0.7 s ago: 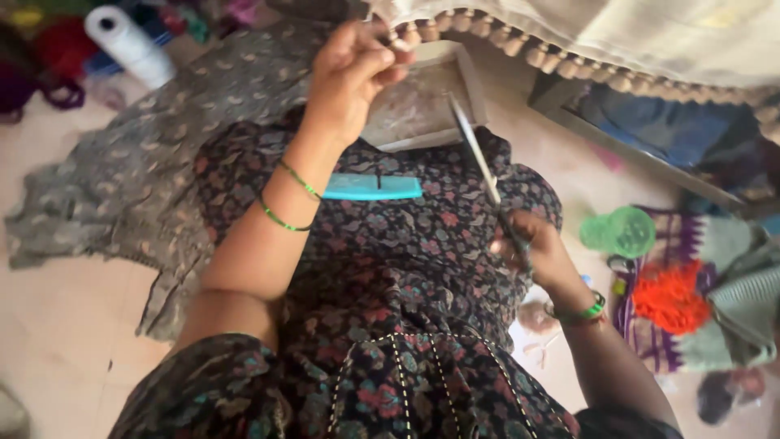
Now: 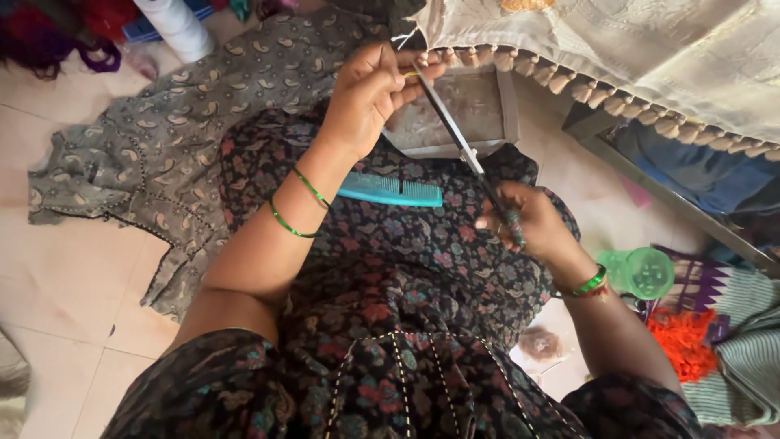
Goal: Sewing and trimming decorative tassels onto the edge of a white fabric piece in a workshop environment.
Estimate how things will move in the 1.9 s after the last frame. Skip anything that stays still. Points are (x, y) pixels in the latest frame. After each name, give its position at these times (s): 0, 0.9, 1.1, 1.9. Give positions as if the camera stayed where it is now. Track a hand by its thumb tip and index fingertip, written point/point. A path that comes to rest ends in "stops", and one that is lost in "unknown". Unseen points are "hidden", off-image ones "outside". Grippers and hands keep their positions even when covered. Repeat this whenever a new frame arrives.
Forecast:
large black-handled scissors: (473, 162) (525, 134) (513, 119) (483, 97)
left hand: (397, 76)/(388, 82) (435, 69)/(443, 71) (433, 76)/(439, 72) (431, 77)/(438, 79)
right hand: (479, 224)/(489, 215) (539, 196)/(565, 170) (531, 179)/(557, 153) (502, 164)/(538, 132)

